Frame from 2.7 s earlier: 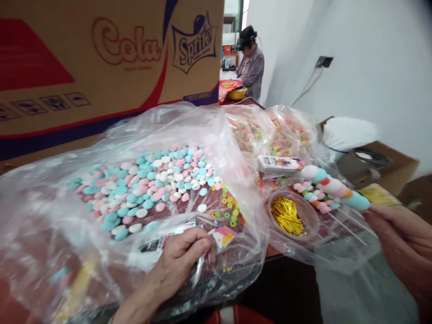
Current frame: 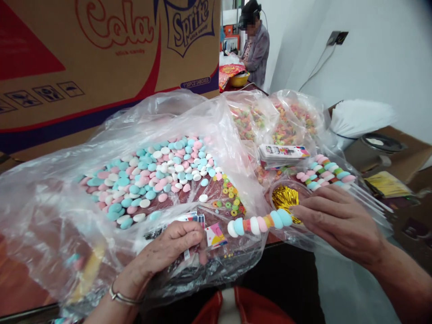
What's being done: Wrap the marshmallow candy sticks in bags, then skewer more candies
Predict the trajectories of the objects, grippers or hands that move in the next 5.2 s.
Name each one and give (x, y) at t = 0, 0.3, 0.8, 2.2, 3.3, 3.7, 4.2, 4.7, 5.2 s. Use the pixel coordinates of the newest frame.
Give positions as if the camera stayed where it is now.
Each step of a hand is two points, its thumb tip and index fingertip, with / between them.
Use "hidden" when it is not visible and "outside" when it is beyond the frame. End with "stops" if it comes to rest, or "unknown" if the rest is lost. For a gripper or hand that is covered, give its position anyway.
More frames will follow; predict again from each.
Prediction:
marshmallow skewer with white tip and blue base: (261, 223) (260, 224) (254, 231) (244, 235) (238, 230) (235, 240) (237, 241) (238, 255) (240, 257)
clear printed candy bag: (205, 239) (206, 237) (199, 246) (200, 244) (200, 241) (201, 253) (210, 255) (212, 278) (217, 281)
left hand: (206, 233)/(200, 255) (206, 231)/(203, 256) (201, 236)/(202, 258) (204, 233)/(198, 249) (204, 234)/(208, 239) (211, 240)/(209, 249) (226, 265)/(228, 258) (242, 285)/(241, 277) (239, 296)/(241, 280)
right hand: (304, 217)/(291, 214) (302, 218)/(292, 215) (297, 218)/(285, 218) (282, 225)/(276, 232) (277, 225)/(275, 235) (271, 227)/(267, 232) (274, 229)/(264, 228) (273, 231)/(269, 237) (274, 234)/(270, 234)

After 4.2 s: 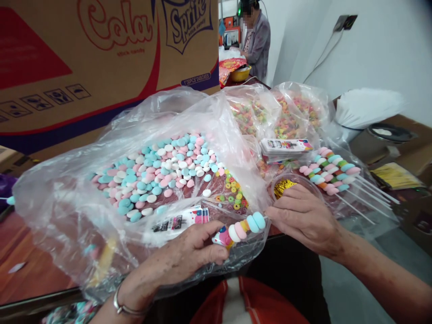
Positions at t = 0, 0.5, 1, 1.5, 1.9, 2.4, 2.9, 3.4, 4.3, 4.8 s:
marshmallow skewer with white tip and blue base: (238, 231) (239, 244) (241, 246) (241, 243) (237, 250) (229, 254) (230, 254) (219, 251) (213, 260) (214, 242)
clear printed candy bag: (213, 245) (215, 265) (219, 267) (217, 252) (223, 275) (217, 265) (221, 261) (214, 255) (211, 267) (213, 247)
left hand: (228, 253)/(230, 248) (243, 271)/(242, 265) (239, 281)/(242, 267) (240, 260)/(236, 249) (255, 263)/(251, 244) (242, 282)/(233, 266) (249, 277)/(237, 262) (233, 275)/(227, 253) (228, 220)/(229, 236) (216, 213)/(220, 223)
right hand: (274, 220)/(264, 219) (273, 222)/(269, 227) (273, 225)/(270, 224) (275, 231)/(278, 237) (253, 241)/(260, 249) (250, 242)/(255, 243) (246, 246)/(258, 251) (245, 235)/(254, 240) (237, 212)/(229, 194) (217, 236)/(220, 211)

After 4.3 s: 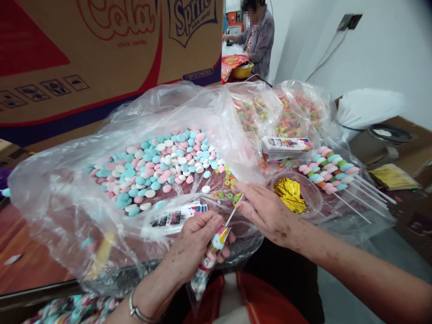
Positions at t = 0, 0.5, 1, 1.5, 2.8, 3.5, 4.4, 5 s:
marshmallow skewer with white tip and blue base: (211, 255) (213, 237) (209, 252) (206, 261) (224, 234) (232, 241) (223, 244) (213, 258)
clear printed candy bag: (209, 261) (211, 242) (208, 256) (204, 267) (223, 236) (231, 245) (221, 248) (211, 263)
gold twist tie: hidden hidden hidden hidden hidden (281, 195) (231, 217) (227, 226)
left hand: (227, 216)/(228, 232) (215, 208)/(219, 219) (218, 219)/(215, 231) (224, 231)/(233, 247) (231, 221)/(230, 235) (242, 222)/(242, 233) (231, 217)/(228, 221) (232, 229)/(229, 229)
right hand: (237, 207)/(229, 190) (216, 231)/(219, 206) (221, 228)/(218, 213) (230, 221)/(227, 231) (290, 185)/(291, 192) (283, 187)/(279, 195) (233, 219)/(235, 231) (236, 236)/(227, 233)

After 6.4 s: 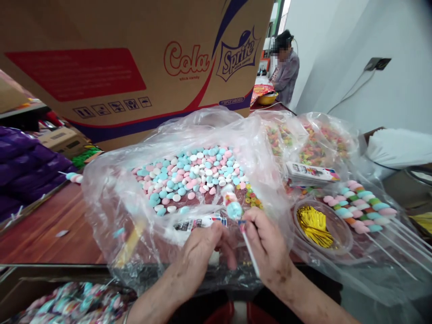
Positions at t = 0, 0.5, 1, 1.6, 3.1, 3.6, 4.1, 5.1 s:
marshmallow skewer with pink ends: (345, 213) (345, 213) (345, 213) (345, 213) (345, 213) (344, 210) (331, 224) (275, 239)
clear printed candy bag: (198, 223) (198, 223) (198, 223) (205, 227) (247, 235) (250, 233) (243, 233) (240, 247)
right hand: (245, 226)/(239, 232) (231, 252)/(231, 264) (241, 246)/(243, 258) (242, 247)/(241, 256) (285, 221)/(282, 232) (379, 235)/(375, 241) (394, 250)/(383, 237) (321, 235)/(309, 232)

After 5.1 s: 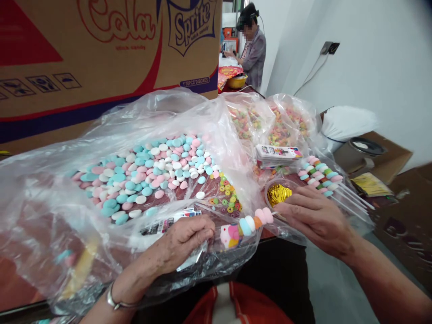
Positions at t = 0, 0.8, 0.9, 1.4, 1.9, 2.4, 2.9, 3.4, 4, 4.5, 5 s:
marshmallow skewer with pink ends: (246, 226) (220, 254) (218, 259) (209, 260) (214, 240) (202, 270) (204, 268) (208, 273) (215, 241) (215, 243) (216, 245)
clear printed candy bag: (211, 243) (216, 259) (215, 262) (207, 263) (212, 244) (199, 274) (201, 271) (207, 274) (217, 242) (217, 244) (217, 246)
left hand: (212, 230)/(210, 246) (234, 253)/(230, 255) (236, 249)/(232, 252) (221, 216)/(226, 231) (218, 210)/(221, 218) (220, 237)/(218, 243) (226, 236)/(225, 249) (235, 246)/(227, 262) (226, 228)/(222, 243) (231, 226)/(224, 240) (230, 228)/(224, 244)
right hand: (284, 214)/(275, 213) (247, 227)/(246, 232) (241, 230)/(243, 235) (229, 214)/(219, 194) (215, 223)/(217, 223) (218, 239)/(217, 228) (230, 222)/(228, 234) (234, 248)/(230, 245) (286, 197)/(284, 202) (291, 194)/(288, 197) (288, 196)/(288, 201)

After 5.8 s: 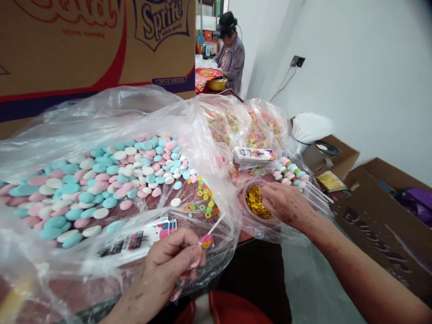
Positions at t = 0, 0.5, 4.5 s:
marshmallow skewer with pink ends: (192, 264) (202, 263) hidden
clear printed candy bag: (191, 265) (200, 267) hidden
gold twist tie: (261, 194) (217, 237) hidden
left hand: (205, 244)/(199, 259) (213, 238)/(208, 249) unknown
right hand: (266, 195)/(266, 201) (220, 222)/(221, 233) (187, 275)/(189, 284)

